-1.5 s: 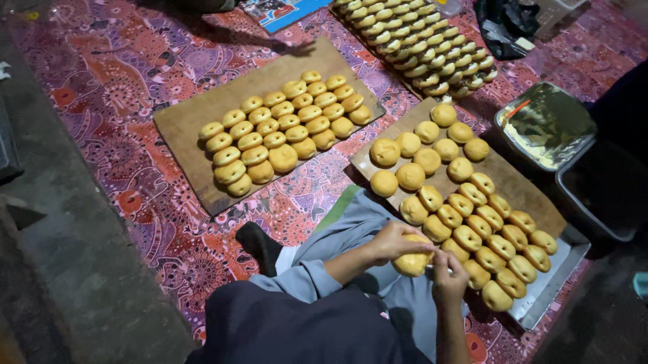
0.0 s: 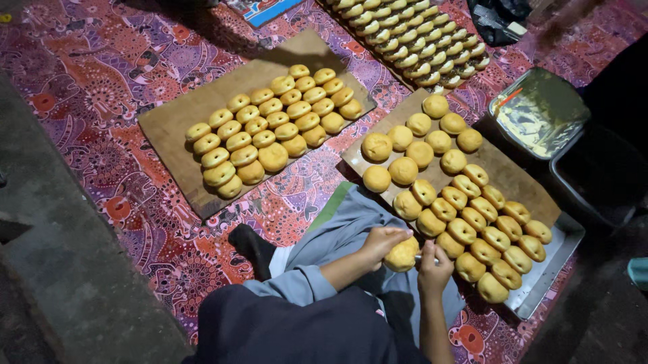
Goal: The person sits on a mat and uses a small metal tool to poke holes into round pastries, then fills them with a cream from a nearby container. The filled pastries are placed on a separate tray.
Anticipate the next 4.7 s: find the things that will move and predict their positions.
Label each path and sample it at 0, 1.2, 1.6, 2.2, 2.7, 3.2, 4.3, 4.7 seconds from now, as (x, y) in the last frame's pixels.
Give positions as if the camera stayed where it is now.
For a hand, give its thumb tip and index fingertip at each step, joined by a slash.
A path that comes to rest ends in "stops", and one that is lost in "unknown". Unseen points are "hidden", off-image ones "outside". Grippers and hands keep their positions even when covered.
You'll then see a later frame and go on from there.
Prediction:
small metal tool: (425, 258) (436, 275) (455, 294) (424, 293) (431, 295) (432, 291) (469, 255) (452, 269)
round golden pastry: (401, 253) (416, 265) (415, 251) (432, 185) (437, 196) (427, 183) stops
round golden pastry: (454, 162) (454, 162) (454, 162) (454, 162) (454, 162) (464, 171) (440, 222) (429, 248)
left hand: (409, 234)/(411, 236) (425, 276)/(422, 255) (412, 268)/(422, 238) (429, 193)/(441, 182) (428, 198)/(445, 196) (464, 176)/(463, 153) (434, 211)/(444, 203) (435, 248)/(445, 237)
right hand: (429, 243)/(420, 254) (438, 265)/(436, 272) (472, 293)/(464, 298) (425, 286)/(425, 293) (432, 285)/(432, 292) (435, 285)/(435, 292) (478, 257)/(475, 261) (454, 253)/(450, 259)

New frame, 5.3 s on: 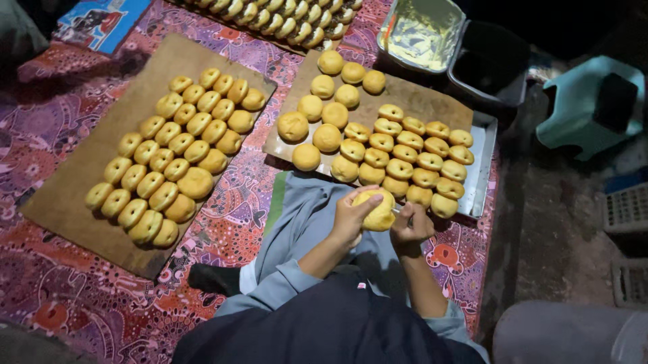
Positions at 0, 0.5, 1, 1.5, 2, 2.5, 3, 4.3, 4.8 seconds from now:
small metal tool: (401, 214) (401, 212) (390, 211) (390, 215) (392, 209) (410, 231) (406, 237) (325, 176) (363, 192)
round golden pastry: (375, 209) (374, 215) (366, 218) (366, 219) (375, 209) (373, 126) hidden (359, 112) (359, 112)
round golden pastry: (374, 82) (374, 82) (374, 82) (374, 82) (374, 82) (374, 82) (372, 85) (290, 163) (336, 184)
left hand: (379, 199)/(379, 190) (384, 200)/(385, 194) (370, 196)/(373, 193) (368, 202)/(370, 199) (380, 230)/(374, 198) (365, 142)/(380, 131) (375, 85)/(364, 67) (268, 158)/(274, 140) (344, 179)/(342, 166)
right hand: (410, 204)/(407, 205) (393, 200)/(390, 204) (384, 199)/(377, 205) (384, 203)/(381, 209) (386, 195)/(387, 201) (421, 220)/(418, 228) (399, 222)/(399, 228) (340, 177)/(343, 176) (353, 179)/(357, 188)

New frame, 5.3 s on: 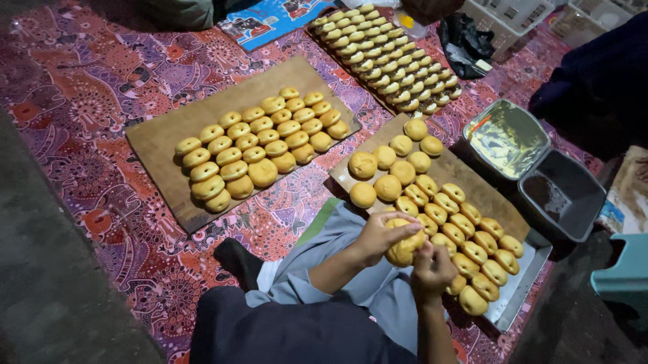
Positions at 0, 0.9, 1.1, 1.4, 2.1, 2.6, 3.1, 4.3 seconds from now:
small metal tool: (427, 257) (429, 259) (426, 260) (425, 264) (419, 261) (408, 265) (423, 268) (408, 302)
round golden pastry: (404, 242) (401, 239) (400, 243) (398, 249) (396, 249) (388, 258) (406, 260) (435, 184)
left hand: (417, 228)/(419, 225) (411, 228)/(413, 223) (412, 232)/(412, 227) (412, 240)/(413, 235) (404, 234)/(406, 232) (396, 238)/(399, 238) (402, 282)/(414, 248) (373, 211)/(367, 193)
right hand: (428, 243)/(423, 253) (443, 253)/(438, 252) (432, 247)/(427, 250) (420, 246)/(413, 257) (419, 244)/(414, 252) (409, 249)/(401, 253) (421, 253)/(420, 259) (419, 297)/(416, 302)

